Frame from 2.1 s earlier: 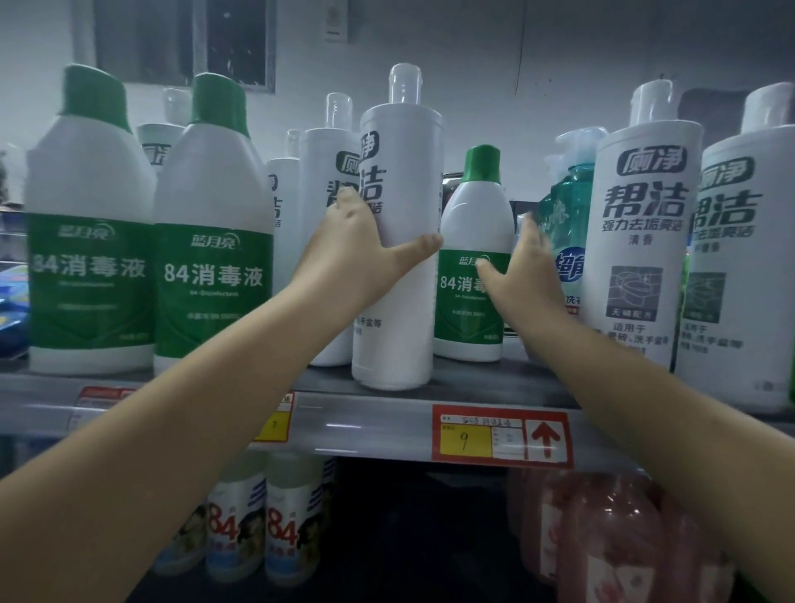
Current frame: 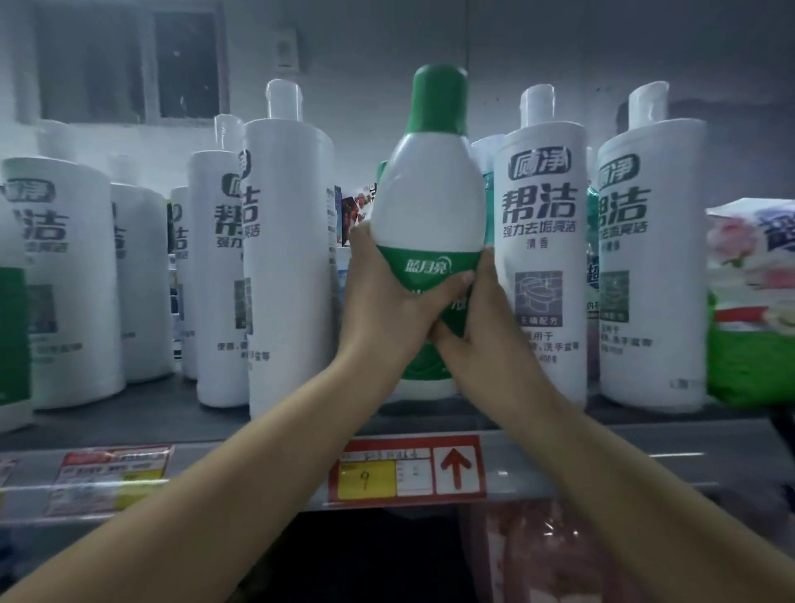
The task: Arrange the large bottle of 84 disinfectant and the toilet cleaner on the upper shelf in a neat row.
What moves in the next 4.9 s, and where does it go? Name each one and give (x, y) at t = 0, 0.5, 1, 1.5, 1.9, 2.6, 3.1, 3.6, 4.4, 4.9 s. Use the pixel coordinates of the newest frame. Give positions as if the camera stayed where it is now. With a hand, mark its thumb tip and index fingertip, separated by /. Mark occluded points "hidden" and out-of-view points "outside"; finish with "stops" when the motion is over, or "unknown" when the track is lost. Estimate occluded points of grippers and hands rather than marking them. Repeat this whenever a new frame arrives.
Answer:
large white 84 disinfectant bottle with green cap: (429, 242) (418, 261) (408, 276) stops
white toilet cleaner bottle: (542, 255) (542, 255) (542, 255) (542, 255) (553, 248) (223, 50) (51, 201) (46, 262) (49, 263) (131, 249)

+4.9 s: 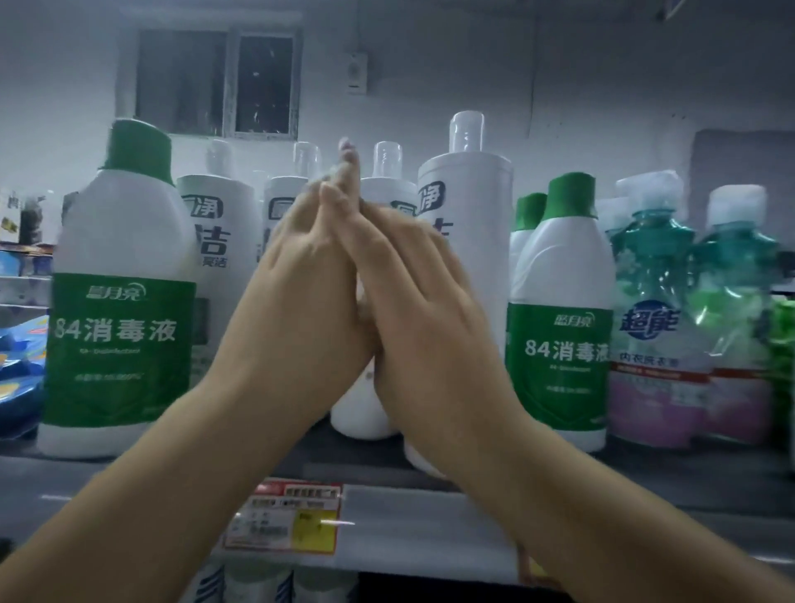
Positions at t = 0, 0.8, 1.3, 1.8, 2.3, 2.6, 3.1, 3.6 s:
white toilet cleaner bottle with green print: hidden outside outside (557, 156) (364, 204) (322, 267) (307, 283) (303, 301)

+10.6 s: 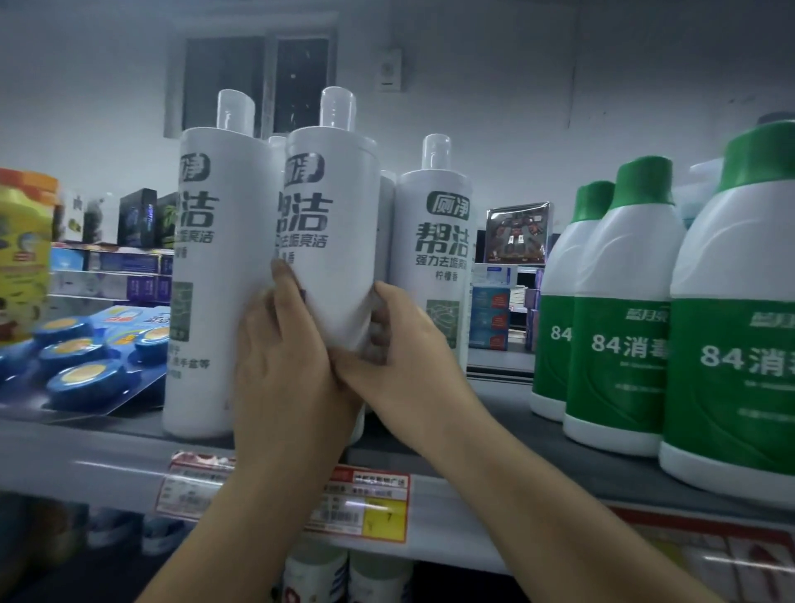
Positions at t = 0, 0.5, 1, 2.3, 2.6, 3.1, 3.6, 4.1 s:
large white 84 disinfectant bottle with green cap: (625, 313) (625, 313) (616, 305) (522, 302) (524, 300) (522, 302) stops
large white 84 disinfectant bottle with green cap: (739, 323) (739, 323) (757, 317) outside stops
large white 84 disinfectant bottle with green cap: (563, 305) (563, 305) (563, 305) (563, 305) (594, 307) (603, 308) (609, 308) (610, 308)
right hand: (312, 350)/(350, 278) (747, 272)/outside (693, 351)/outside (602, 275)/(673, 189) (574, 217)/(646, 181) (583, 217)/(631, 201) (596, 202)/(644, 185) (592, 210)/(634, 197)

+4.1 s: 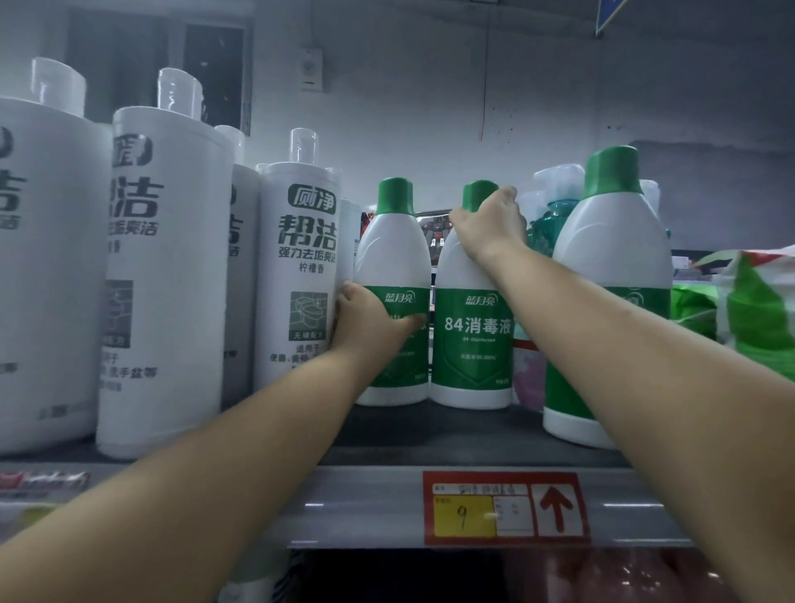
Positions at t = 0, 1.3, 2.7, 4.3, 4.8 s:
large white 84 disinfectant bottle with green cap: (394, 296) (391, 290) (351, 321) stops
large white 84 disinfectant bottle with green cap: (611, 286) (611, 286) (448, 295) (406, 295) (406, 295)
white toilet cleaner bottle: (166, 276) (166, 276) (166, 276) (166, 276) (187, 275)
left hand: (427, 313)/(354, 283) (419, 352)/(359, 271) (469, 342)/(386, 260) (171, 312)/(136, 221) unknown
right hand: (458, 210)/(494, 199) (373, 239)/(409, 202) (425, 305)/(458, 284) (200, 287)/(239, 216) (132, 304)/(200, 270)

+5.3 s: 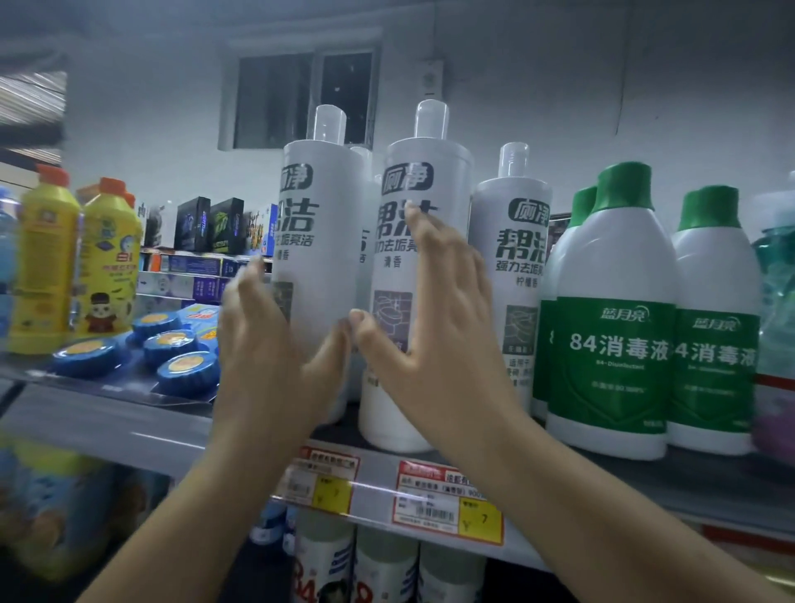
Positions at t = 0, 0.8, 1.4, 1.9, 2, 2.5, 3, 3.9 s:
white toilet cleaner bottle: (416, 286) (412, 305) stops
small bottle with red 84 label: (320, 562) (320, 562) (326, 573) (324, 568) (324, 569) (327, 569) (324, 570) (332, 579)
small bottle with red 84 label: (450, 578) (450, 578) outside stops
left hand: (357, 312)/(285, 265) (373, 392)/(280, 293) outside/(365, 570) outside/(363, 575) outside/(359, 573) outside/(326, 571) (344, 594)/(310, 553) outside/(352, 562)
right hand: (346, 305)/(396, 198) (378, 384)/(390, 296) outside/(469, 571) outside/(455, 584) outside/(456, 586) outside/(461, 585) outside/(459, 585) outside/(471, 588)

